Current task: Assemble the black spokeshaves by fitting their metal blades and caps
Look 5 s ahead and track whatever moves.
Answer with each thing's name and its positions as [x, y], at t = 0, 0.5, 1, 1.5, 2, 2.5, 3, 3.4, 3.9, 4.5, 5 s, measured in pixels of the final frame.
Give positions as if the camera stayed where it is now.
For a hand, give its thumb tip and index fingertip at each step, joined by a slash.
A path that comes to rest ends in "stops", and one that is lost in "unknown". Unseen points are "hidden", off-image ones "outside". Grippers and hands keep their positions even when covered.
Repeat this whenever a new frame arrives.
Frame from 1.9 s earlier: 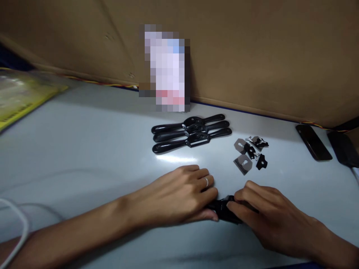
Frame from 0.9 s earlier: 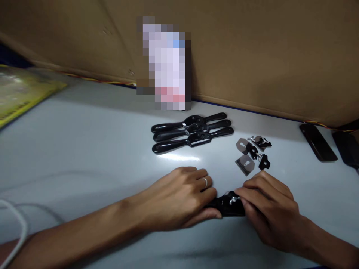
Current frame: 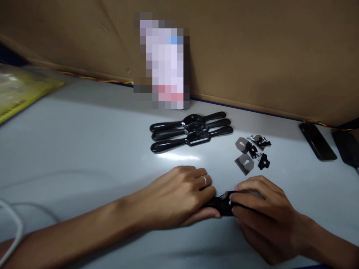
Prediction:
silver thumb screw: [231, 202] [233, 200] [234, 199] [234, 199] [230, 200] [234, 197] [234, 200] [234, 200] [234, 201] [232, 200] [237, 210]
right hand: [245, 217]/[235, 222] [245, 211]/[247, 224] [243, 212]/[249, 230] [244, 215]/[251, 232] [242, 217]/[247, 231] [239, 223]/[246, 236] [241, 219]/[249, 236] [238, 225]/[249, 241] [240, 209]/[243, 220] [242, 198]/[232, 201] [247, 211]/[235, 213]

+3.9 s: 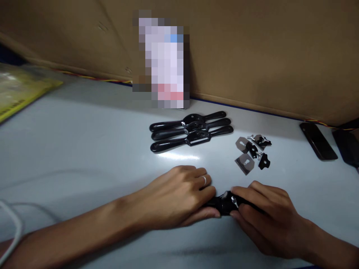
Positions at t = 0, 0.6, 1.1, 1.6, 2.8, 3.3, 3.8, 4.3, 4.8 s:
slotted metal blade: hidden hidden hidden hidden hidden hidden [227, 200] [239, 172] [239, 172]
black spokeshave cap: [228, 205] [227, 206] [229, 207] [230, 207] [231, 206] [229, 205] [249, 166] stops
silver thumb screw: [234, 201] [232, 200] [237, 211] [249, 162] [255, 166] [255, 166] [255, 166] hidden hidden
right hand: [240, 209]/[243, 220] [242, 198]/[232, 201] [247, 211]/[235, 213] [255, 168]/[250, 163] [246, 193]/[242, 196] [245, 203]/[237, 203] [245, 205]/[238, 207] [252, 181]/[251, 189] [263, 161]/[262, 167]

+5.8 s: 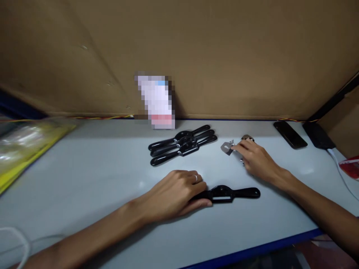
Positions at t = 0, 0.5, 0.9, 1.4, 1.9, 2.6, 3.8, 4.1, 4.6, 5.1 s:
black spokeshave body: [222, 194] [221, 192] [222, 190] [220, 183] [221, 190] [222, 189] [222, 204] [225, 212] [223, 202] [223, 200]
slotted metal blade: hidden hidden hidden [229, 169] [229, 169] [224, 166] [226, 176] [226, 177] [226, 172] [222, 197]
left hand: [211, 201]/[196, 198] [212, 200]/[197, 193] [213, 198]/[197, 192] [212, 189]/[195, 186] [212, 199]/[193, 193] [213, 198]/[197, 190] [212, 212]/[195, 201] [215, 220]/[196, 207] [213, 212]/[193, 201] [212, 208]/[192, 200]
right hand: [247, 155]/[230, 149] [247, 141]/[243, 139] [233, 158]/[233, 143] [244, 150]/[240, 148] [244, 147]/[242, 151] [226, 165]/[230, 160] [234, 174]/[236, 168] [232, 181]/[233, 172] [228, 172]/[230, 175] [221, 189]/[224, 193]

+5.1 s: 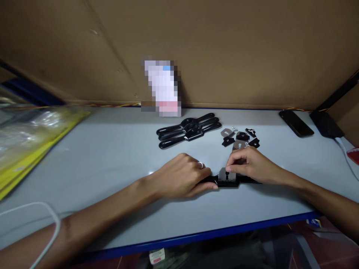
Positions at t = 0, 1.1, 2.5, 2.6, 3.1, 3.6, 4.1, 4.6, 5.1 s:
black spokeshave cap: [254, 143] [254, 143] [254, 142] [257, 143] [263, 142] [231, 169] [228, 179] stops
left hand: [217, 186]/[199, 181] [218, 187]/[200, 180] [218, 186]/[206, 179] stops
right hand: [226, 170]/[229, 174] [228, 171]/[231, 176] [259, 146]/[255, 143] [260, 148]/[259, 144] [262, 147]/[264, 145] [235, 165]/[234, 163] [238, 154]/[240, 156] [254, 137]/[255, 140] [250, 153]/[247, 151]

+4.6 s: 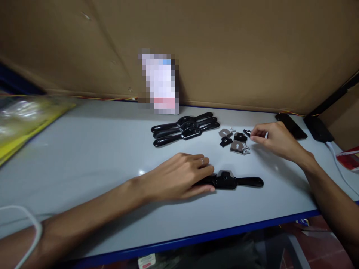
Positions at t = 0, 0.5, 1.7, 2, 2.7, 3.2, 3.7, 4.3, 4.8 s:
silver thumb screw: [246, 151] [243, 152] [243, 158] [243, 160] [245, 160] [231, 165] [220, 173] stops
right hand: [251, 138]/[252, 142] [247, 154]/[244, 153] [247, 158]/[243, 159] [246, 163]/[242, 164] [247, 162]/[243, 164] [230, 164]/[229, 168] [223, 173]/[221, 177] [225, 174]/[225, 182] [222, 173]/[222, 178]

